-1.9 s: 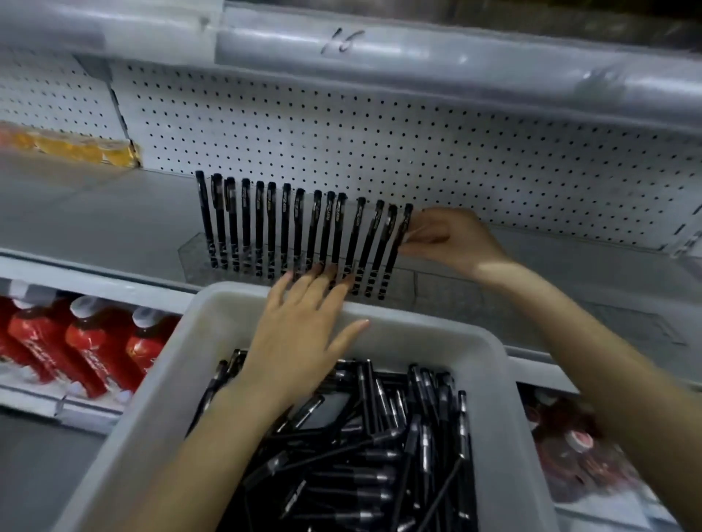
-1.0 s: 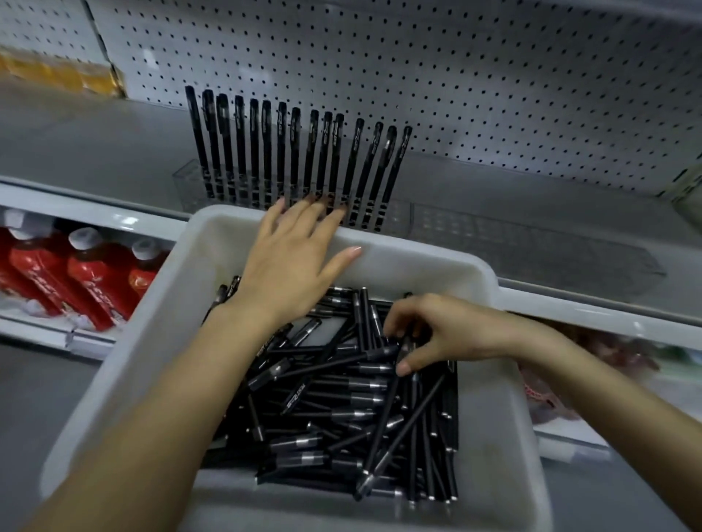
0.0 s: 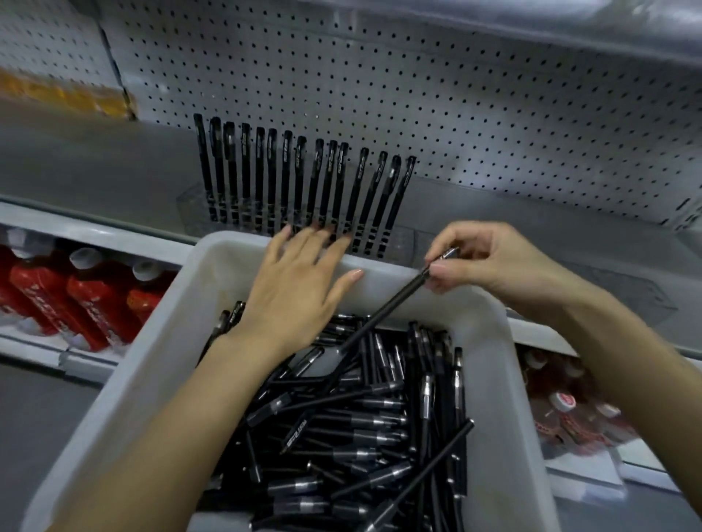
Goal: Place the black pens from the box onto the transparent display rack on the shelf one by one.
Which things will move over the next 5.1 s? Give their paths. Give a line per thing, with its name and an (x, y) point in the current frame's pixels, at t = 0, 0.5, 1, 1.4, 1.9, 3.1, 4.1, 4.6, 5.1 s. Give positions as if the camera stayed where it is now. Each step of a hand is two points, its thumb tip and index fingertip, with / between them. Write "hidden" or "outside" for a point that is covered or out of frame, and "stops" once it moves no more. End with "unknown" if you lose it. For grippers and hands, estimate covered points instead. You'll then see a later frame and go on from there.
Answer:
black capped pen: (397, 299) (447, 170) (417, 196) (411, 209) stops
black capped pen: (424, 439) (424, 439) (424, 439) (424, 439) (424, 439) (427, 435) (481, 180) (452, 203) (438, 216)
left hand: (361, 265)/(346, 229) (359, 262)/(342, 236) (361, 262)/(342, 240) (361, 263)/(342, 241) (364, 263)/(347, 228) (365, 268)/(344, 232) (363, 268)/(339, 252) stops
right hand: (430, 275)/(427, 266) (457, 145)/(477, 135) (417, 178)/(434, 164) (410, 198)/(424, 179) (429, 211)/(441, 191) (429, 398)/(423, 374) (506, 140)/(515, 121) (464, 172)/(468, 150) (442, 190)/(445, 173)

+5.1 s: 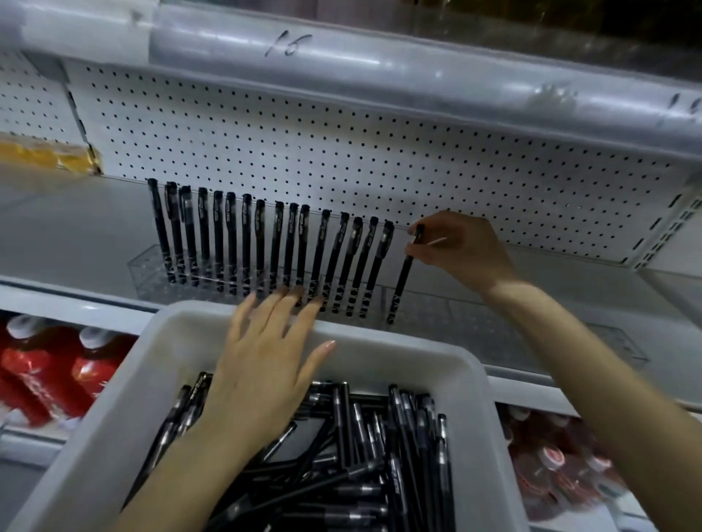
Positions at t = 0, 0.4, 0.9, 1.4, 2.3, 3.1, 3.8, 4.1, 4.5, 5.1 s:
white plastic box of pens: (294, 463) (294, 463) (294, 463) (294, 463) (294, 463) (294, 463) (294, 463) (309, 491) (346, 489) (415, 513)
black capped pen: hidden hidden outside outside (456, 248) (426, 267) (419, 276) stops
black capped pen: hidden hidden hidden hidden hidden hidden hidden hidden (338, 490) (417, 456)
left hand: (327, 336)/(304, 317) (329, 336)/(308, 312) (330, 338)/(310, 302) (334, 339)/(313, 300) (374, 348)/(355, 321) (373, 349)/(356, 317) (368, 352)/(351, 318) (311, 397)/(299, 324) (239, 445)/(231, 354) (315, 459)/(291, 362)
right hand: (406, 249)/(409, 232) (407, 265)/(416, 246) (375, 431)/(379, 407) (380, 497)/(378, 463) (468, 217)/(482, 203) (423, 244)/(433, 224) (426, 261)/(438, 236) (391, 400)/(391, 370) (361, 492)/(365, 477) (440, 463)/(443, 449)

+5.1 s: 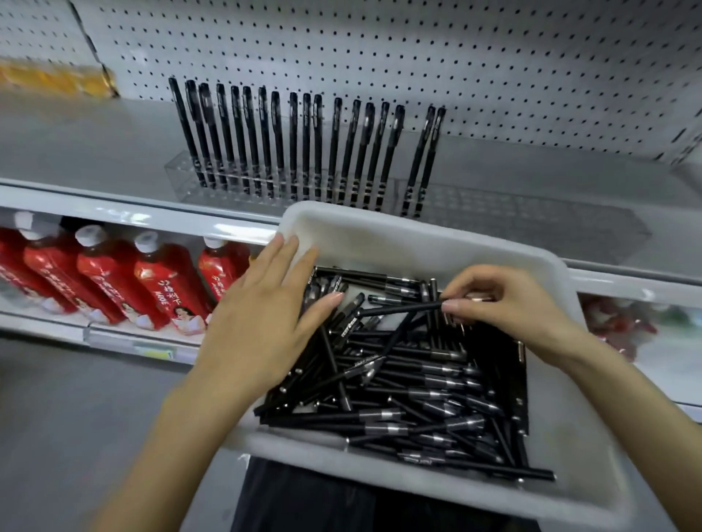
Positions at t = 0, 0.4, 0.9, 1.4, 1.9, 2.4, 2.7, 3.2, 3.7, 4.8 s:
white plastic box of pens: (422, 356) (406, 356) (406, 341) (406, 341) (406, 341) (404, 362) (412, 361) (405, 358) (407, 342) (407, 342)
black capped pen: (422, 305) (473, 197) (481, 126) (447, 163) stops
black capped pen: hidden hidden hidden hidden hidden hidden (351, 339) (372, 298) (500, 148) (460, 165)
left hand: (337, 293)/(315, 236) (367, 252)/(346, 205) (394, 224)/(380, 185) (401, 227)/(381, 172) (404, 213)/(387, 163) (330, 262)/(307, 202) (330, 263)/(300, 206) (337, 258)/(308, 207) (434, 216)/(418, 176) (449, 241)/(423, 189)
right hand: (442, 311)/(445, 301) (501, 183)/(486, 172) (489, 108)/(492, 100) (443, 154)/(448, 144) (468, 148)/(470, 131) (353, 324)/(353, 312) (342, 333)/(346, 323) (392, 264)/(392, 248) (532, 101)/(543, 78) (470, 138)/(476, 111)

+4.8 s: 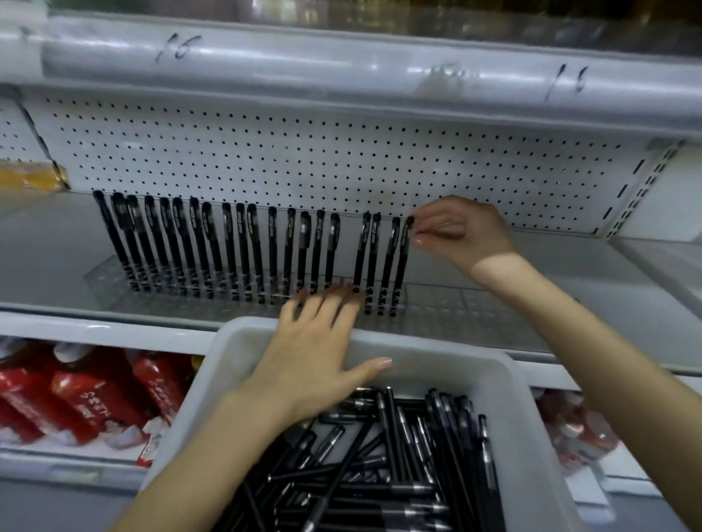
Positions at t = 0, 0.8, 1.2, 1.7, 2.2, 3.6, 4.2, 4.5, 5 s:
white plastic box of pens: (360, 468) (368, 499) (376, 498) (375, 495) (363, 480) stops
black capped pen: hidden (330, 489) (329, 497) (331, 496) (345, 479) (425, 258) (421, 270) stops
left hand: (392, 357)/(367, 290) (204, 487)/(178, 381) (208, 490)/(188, 383) (206, 491)/(185, 383) (203, 402)/(186, 331) (383, 346)/(359, 298) (386, 350)/(358, 296) (390, 351)/(359, 294) (308, 373)/(290, 307)
right hand: (408, 240)/(411, 215) (320, 502)/(313, 480) outside/(307, 510) (309, 525)/(303, 505) (311, 481)/(313, 468) (415, 250)/(429, 236) (416, 263)/(430, 245) (434, 268)/(448, 248) (355, 426)/(354, 407)

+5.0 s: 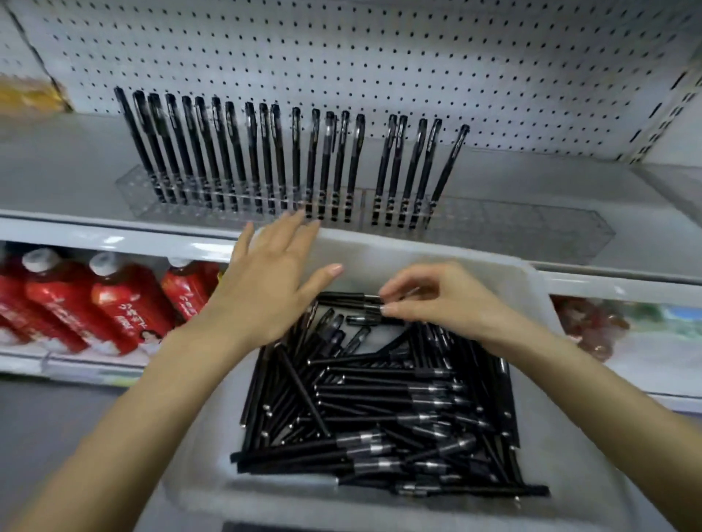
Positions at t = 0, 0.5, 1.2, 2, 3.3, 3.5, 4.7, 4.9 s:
black capped pen: (360, 359) (360, 363) (364, 303) (479, 187) (464, 168) (458, 177) stops
left hand: (341, 262)/(318, 210) (319, 283)/(289, 227) (357, 308)/(363, 293) (432, 241)/(418, 238) (383, 242)/(356, 219) (383, 243)/(356, 217) (389, 242)/(363, 216) (395, 234)/(367, 194)
right hand: (381, 314)/(379, 299) (351, 365)/(355, 361) (368, 307)/(365, 308) (492, 167)/(478, 161) (445, 168)/(452, 157) (440, 166)/(444, 162) (447, 171)/(449, 151) (477, 170)/(484, 151)

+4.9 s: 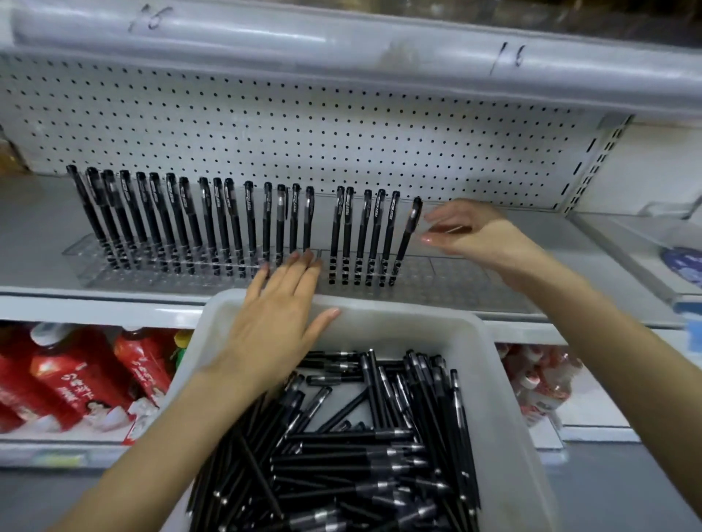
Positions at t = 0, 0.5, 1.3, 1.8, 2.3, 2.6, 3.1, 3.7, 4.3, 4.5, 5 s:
black capped pen: (346, 437) (343, 444) (345, 411) (380, 337) (462, 215) (448, 211) (422, 235) (420, 238) (419, 239) (419, 239) (420, 245)
left hand: (344, 299)/(320, 257) (297, 358)/(274, 295) (314, 375)/(309, 335) (353, 356)/(362, 353) (356, 293)/(341, 272) (346, 308)/(324, 281) (345, 311)/(322, 283) (346, 312)/(321, 283) (346, 313)/(323, 282) (347, 312)/(326, 280) (335, 322)/(320, 263)
right hand: (418, 235)/(424, 217) (352, 433)/(354, 423) (357, 411)/(360, 417) (411, 326)/(406, 319) (477, 193)/(483, 176) (451, 192)/(460, 175) (419, 221)/(423, 198) (407, 216)/(406, 201) (402, 218)/(402, 197) (403, 223)/(407, 202) (435, 291)/(434, 260)

